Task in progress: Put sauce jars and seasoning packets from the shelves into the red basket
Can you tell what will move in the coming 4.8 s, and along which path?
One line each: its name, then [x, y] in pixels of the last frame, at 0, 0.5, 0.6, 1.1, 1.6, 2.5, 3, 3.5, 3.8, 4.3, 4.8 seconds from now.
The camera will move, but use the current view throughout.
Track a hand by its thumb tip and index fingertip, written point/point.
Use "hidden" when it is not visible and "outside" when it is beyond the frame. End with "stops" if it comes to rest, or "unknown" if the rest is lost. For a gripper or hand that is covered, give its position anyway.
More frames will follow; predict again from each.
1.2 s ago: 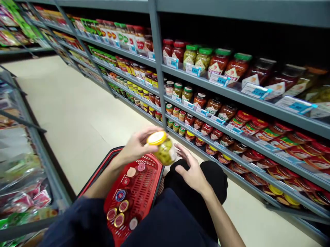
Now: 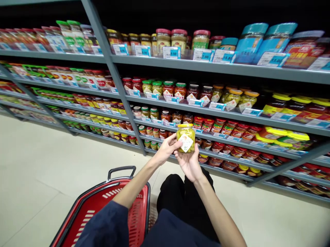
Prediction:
yellow-lidded jar of pickled green peppers: [186, 138] [188, 144] [194, 142] [230, 92] [226, 87] [221, 96] stops
left hand: [182, 141]/[185, 134] [190, 150]/[187, 135] [195, 149]/[192, 134] [229, 100]/[228, 84] [225, 93]/[224, 79] [214, 102]/[213, 99] [211, 103]/[211, 103] [224, 97]/[228, 91] [229, 98]/[232, 88] [236, 100]/[239, 92] [226, 87]/[227, 83]
right hand: [195, 140]/[179, 140] [198, 147]/[201, 131] [200, 147]/[203, 129] [229, 102]/[237, 81] [225, 95]/[232, 79] [229, 102]/[227, 102] [225, 104]/[224, 104] [232, 102]/[237, 91] [241, 102]/[249, 85] [250, 103]/[252, 92] [259, 97]/[257, 88]

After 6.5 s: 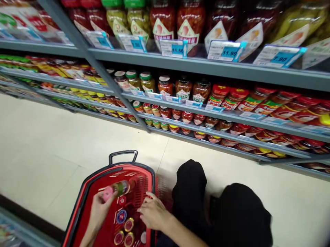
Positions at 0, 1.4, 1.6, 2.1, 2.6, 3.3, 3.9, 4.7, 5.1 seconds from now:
pink-lidded jar with green label: [115, 191] [317, 171] outside outside hidden hidden outside hidden hidden
left hand: [120, 190]/[112, 192] outside/[299, 157] outside/[308, 152] outside unknown
right hand: [140, 219]/[137, 215] outside/[306, 170] outside/[325, 164] outside unknown

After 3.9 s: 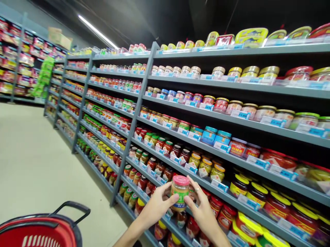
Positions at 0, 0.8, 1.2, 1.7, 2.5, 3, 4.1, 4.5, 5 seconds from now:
pink-lidded jar with green label: [180, 193] [175, 134] [223, 130] [182, 138] [115, 136] [59, 144] [135, 119] [115, 118] [97, 112]
left hand: [180, 195]/[182, 180] [174, 127]/[176, 134] [219, 123]/[213, 139] [184, 123]/[183, 156] [110, 103]/[135, 132] [50, 109]/[100, 140] [135, 107]/[139, 124] [114, 107]/[122, 121] [95, 106]/[107, 119]
right hand: [185, 195]/[189, 175] [183, 132]/[185, 128] [242, 125]/[232, 126] [210, 140]/[207, 138] [128, 144]/[151, 146] [65, 151]/[122, 151] [143, 121]/[149, 126] [118, 119]/[128, 124] [97, 106]/[111, 116]

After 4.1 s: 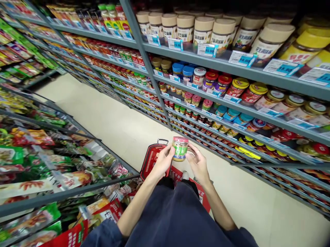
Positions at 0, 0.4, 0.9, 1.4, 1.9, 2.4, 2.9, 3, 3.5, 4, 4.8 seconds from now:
pink-lidded jar with green label: [179, 149] [162, 136] [145, 126] [152, 130] [151, 131] [150, 139] [150, 138] [150, 138] [148, 138] [151, 139] [211, 121]
left hand: [176, 146]/[180, 141] [156, 133]/[164, 130] [136, 119]/[150, 121] [146, 124]/[154, 123] [147, 128]/[154, 127] [147, 138]/[153, 135] [146, 136]/[153, 133] [146, 136]/[153, 132] [145, 136]/[153, 134] [148, 136]/[158, 133] [209, 126]/[211, 119]
right hand: [187, 154]/[188, 143] [166, 141]/[170, 133] [143, 128]/[151, 123] [152, 132]/[159, 126] [151, 133]/[158, 127] [149, 142]/[157, 138] [148, 141]/[158, 137] [149, 141]/[158, 137] [145, 141]/[155, 136] [149, 143]/[160, 137] [208, 128]/[217, 120]

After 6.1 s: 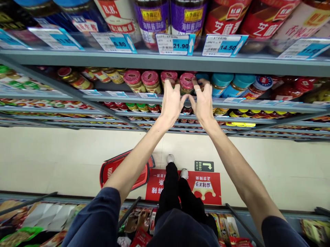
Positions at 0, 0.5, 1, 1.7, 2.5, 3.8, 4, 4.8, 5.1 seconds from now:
beige-lidded paste jar with white label: [141, 157] [141, 157] [141, 157] [141, 157] [141, 157] [141, 157] [141, 157] [129, 173] [99, 183]
left hand: [193, 94]/[186, 85] [177, 87]/[174, 75] [175, 83]/[174, 76] [170, 96]/[171, 96] [173, 86]/[174, 75] [133, 171]/[132, 170] unknown
right hand: [188, 93]/[191, 77] [184, 91]/[185, 77] [182, 86]/[183, 75] [186, 97]/[185, 96] [182, 86]/[182, 79] [173, 215]/[179, 205] [173, 212]/[180, 201] [176, 211]/[183, 199] [149, 190]/[152, 188]

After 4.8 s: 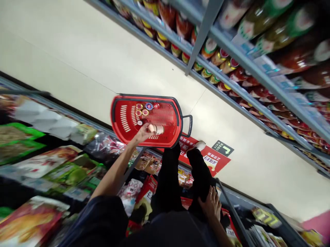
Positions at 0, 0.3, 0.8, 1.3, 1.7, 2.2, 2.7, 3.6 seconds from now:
beige-lidded paste jar with white label: [156, 129] outside hidden hidden hidden hidden hidden hidden
left hand: [157, 131]/[155, 126] outside/[132, 211] unknown
right hand: [201, 196]/[211, 187] [209, 201]/[204, 187] unknown

